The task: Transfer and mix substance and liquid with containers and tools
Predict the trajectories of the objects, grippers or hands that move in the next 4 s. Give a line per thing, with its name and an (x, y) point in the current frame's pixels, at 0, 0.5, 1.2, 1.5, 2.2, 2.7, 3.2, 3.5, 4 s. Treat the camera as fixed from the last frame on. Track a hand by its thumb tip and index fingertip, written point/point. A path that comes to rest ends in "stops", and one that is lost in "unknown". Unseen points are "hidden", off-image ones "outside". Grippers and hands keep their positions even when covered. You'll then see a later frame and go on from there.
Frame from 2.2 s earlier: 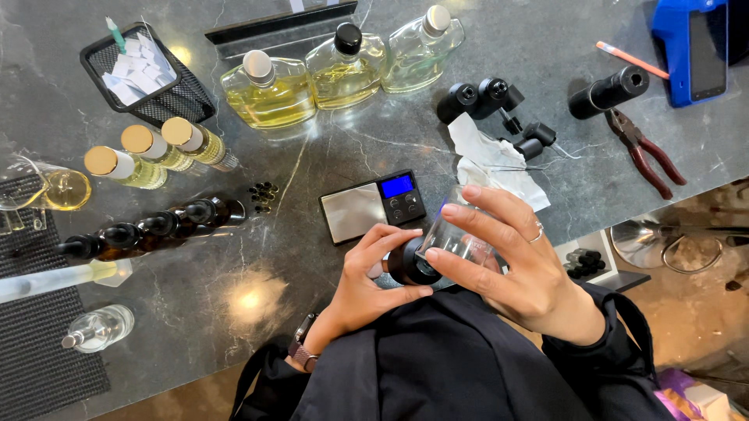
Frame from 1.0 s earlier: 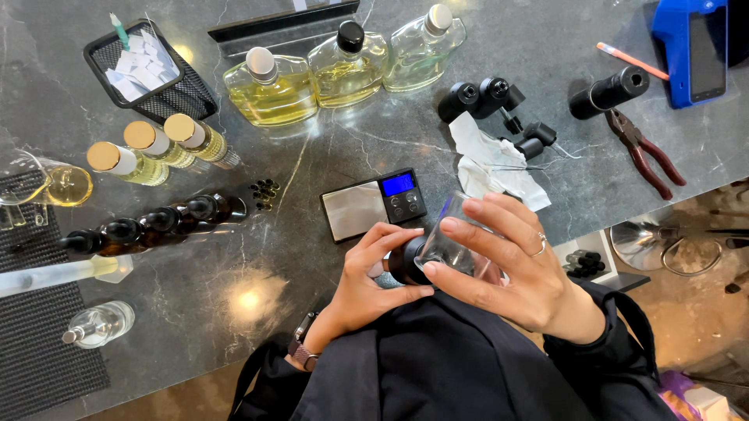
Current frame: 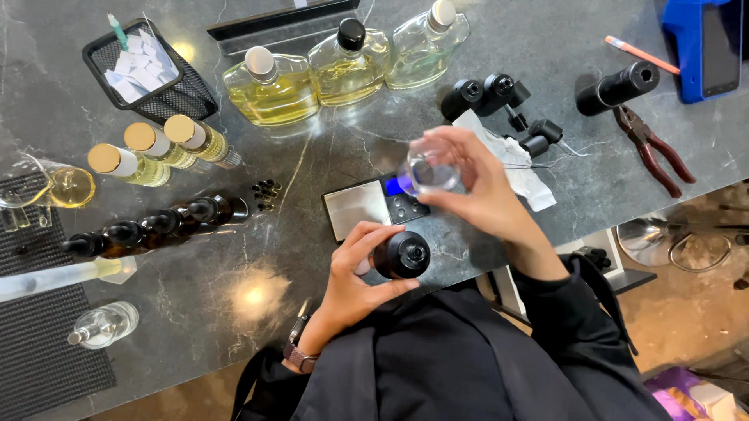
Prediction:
black perfume bottle: (401, 255) (417, 267) (418, 258) (419, 251) (417, 256) (417, 265) stops
small clear glass beaker: (431, 168) (404, 132) stops
black spray pump with dip tube: (516, 119) (516, 119) (520, 122) (586, 175) (511, 267) (439, 270) (442, 269) (447, 269) (452, 266)
left hand: (419, 281)/(401, 226) (429, 293)/(421, 243) (431, 284)/(420, 232) (433, 280)/(421, 225) (434, 285)/(420, 228) (440, 297)/(429, 233) stops
right hand: (415, 197)/(426, 131) (389, 161)/(411, 110) (517, 129)/(523, 120) (578, 184)/(582, 168) (507, 280)/(501, 270) (471, 284)/(445, 272) (449, 277)/(439, 254) (439, 306)/(451, 247) (458, 315)/(456, 246)

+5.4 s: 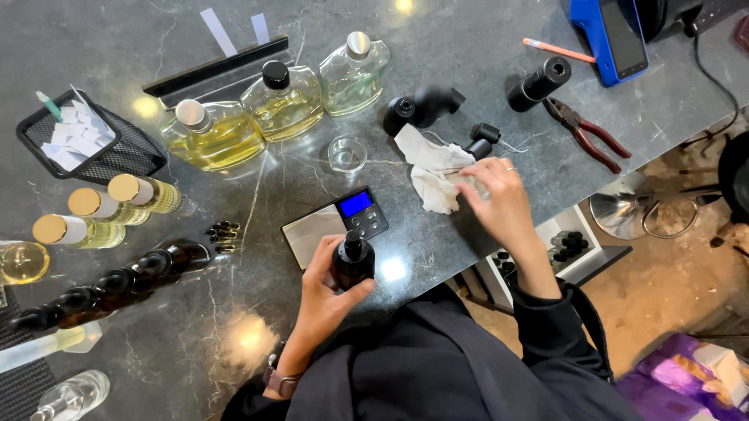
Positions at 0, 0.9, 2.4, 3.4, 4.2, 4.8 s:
black perfume bottle: (352, 263) (368, 239) (408, 240) (385, 232) (375, 241) (356, 259)
black spray pump with dip tube: (352, 242) (365, 211) (415, 214) (376, 201) (373, 213) (351, 228)
large white tissue: (435, 156) (468, 180) (441, 202) (429, 205) (419, 199) (391, 195)
left hand: (377, 279)/(358, 240) (385, 243)/(367, 217) (415, 254)/(398, 219) (351, 235)/(387, 209) (379, 246)/(379, 219) (340, 253)/(371, 236)
right hand: (458, 186)/(458, 177) (406, 176)/(400, 173) (438, 234)/(419, 227) (414, 239)/(412, 232) (440, 214)/(429, 204) (486, 175)/(484, 160)

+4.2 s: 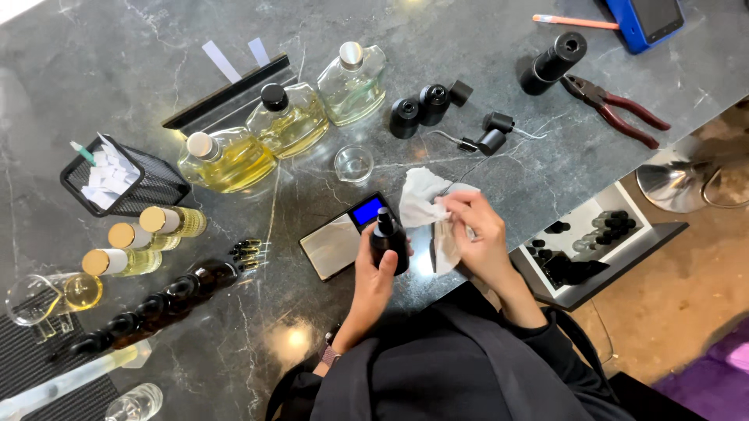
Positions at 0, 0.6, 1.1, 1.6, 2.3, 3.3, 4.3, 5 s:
black perfume bottle: (389, 246) (369, 267) (378, 268) (377, 263) (382, 266) (379, 272) (391, 310) (385, 303)
black spray pump with dip tube: (384, 219) (362, 237) (375, 237) (383, 236) (389, 238) (377, 235) (405, 285) (407, 282)
large white tissue: (431, 199) (402, 199) stops
red-handled pliers: (612, 108) (612, 108) (612, 108) (612, 108) (599, 96) (649, 183) (435, 260) (434, 273)
left hand: (392, 251)/(392, 223) (352, 263)/(383, 241) (367, 263)/(391, 249) (381, 263)/(384, 244) (385, 265)/(389, 246) (364, 256)/(398, 252) (389, 309)/(418, 292) (402, 310)/(411, 286)
right hand: (452, 212)/(439, 204) (498, 167)/(495, 151) (463, 251)/(442, 210) (525, 146)/(541, 105) (581, 113)/(613, 87) (673, 170)/(661, 178) (448, 265)/(443, 265) (454, 257)/(448, 265)

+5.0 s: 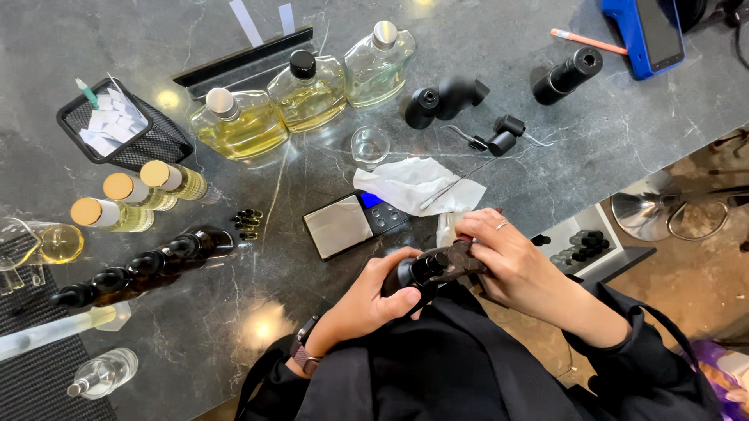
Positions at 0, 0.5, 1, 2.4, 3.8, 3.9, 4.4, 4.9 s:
black perfume bottle: (406, 284) (408, 276) (364, 271) (384, 260) (408, 281) (411, 279) (387, 194) (359, 75)
black spray pump with dip tube: (431, 265) (428, 261) (369, 247) (397, 238) hidden hidden hidden hidden
black bottle cap: (477, 91) (477, 91) (477, 91) (507, 68) (435, 261) (437, 262) (410, 161) (382, 36)
red-handled pliers: (460, 258) (460, 253) (614, 138) (614, 129) stops
left hand: (425, 292)/(432, 270) (423, 289)/(427, 254) (370, 270)/(378, 253) (393, 279)/(399, 232) (420, 290)/(417, 247) (421, 293)/(416, 248) (358, 210)/(385, 174) (361, 81)/(353, 97)
right hand: (478, 246)/(470, 254) (472, 247)/(456, 241) (606, 157)/(601, 155) (498, 82)/(503, 64) (447, 277)/(452, 262) (450, 280)/(454, 262) (387, 253)/(394, 135) (361, 130)/(377, 19)

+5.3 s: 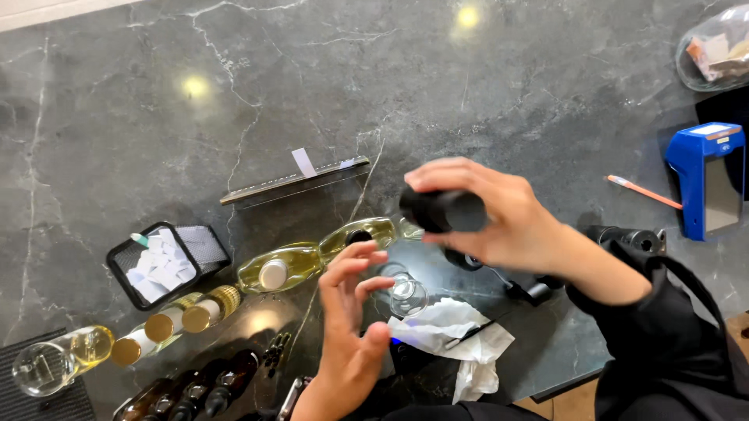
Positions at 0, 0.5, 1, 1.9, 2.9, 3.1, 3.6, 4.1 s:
black perfume bottle: (433, 208) (409, 158) stops
black bottle cap: (462, 212) (410, 150) (416, 161) stops
large white tissue: (451, 330) (451, 330) (451, 330) (451, 330) (451, 330) (471, 292) (486, 306) (515, 321)
thin metal tweezers: (470, 334) (470, 334) (470, 334) (470, 334) (495, 327) (492, 322) (505, 326) (531, 332)
left hand: (378, 327)/(369, 269) (348, 318)/(344, 280) (358, 310)/(356, 279) outside (456, 379)/(456, 351) (455, 334)/(476, 309) (473, 324)/(472, 321) (503, 331)/(505, 319)
right hand: (421, 245)/(420, 184) (412, 180)/(392, 151) (418, 186)/(393, 148) (505, 382)/(490, 357) (502, 352)/(505, 321) (508, 339)/(509, 323) (516, 332)/(519, 330) (535, 339)/(538, 336)

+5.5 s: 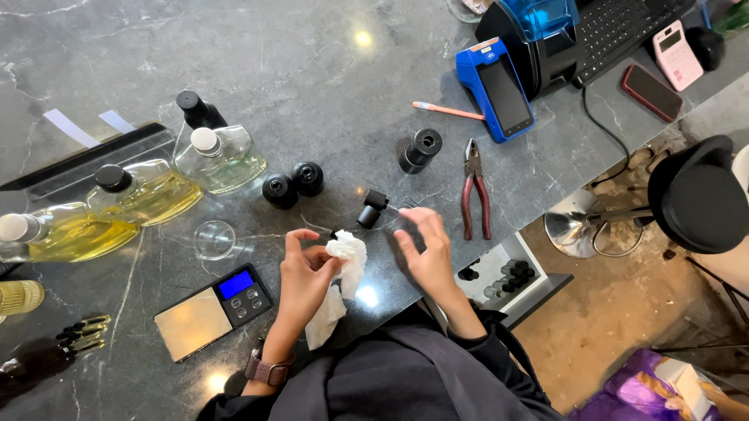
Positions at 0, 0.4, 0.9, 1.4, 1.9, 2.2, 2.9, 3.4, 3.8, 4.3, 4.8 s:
large white tissue: (348, 257) (355, 269) (364, 269) (364, 265) (359, 266) (342, 255) (327, 256) (324, 245) (343, 239) (434, 199) (420, 204)
thin metal tweezers: (397, 209) (421, 210) stops
left hand: (342, 259)/(318, 238) (354, 267)/(342, 249) (355, 255)/(351, 246) (363, 251)/(365, 242) (350, 254)/(355, 250) (335, 245)/(338, 243) (323, 247)/(323, 242) (315, 243)/(320, 236) (333, 245)/(341, 229) (330, 254)/(335, 237) (270, 290)/(269, 272)
right hand: (397, 231)/(398, 215) (360, 258)/(356, 251) (368, 249)/(367, 245) (372, 249)/(369, 240) (365, 245)/(363, 246) (349, 252)/(345, 237) (347, 251)/(339, 242) (348, 253)/(340, 232) (345, 275)/(364, 224) (433, 211)/(459, 178) (318, 322)/(306, 304)

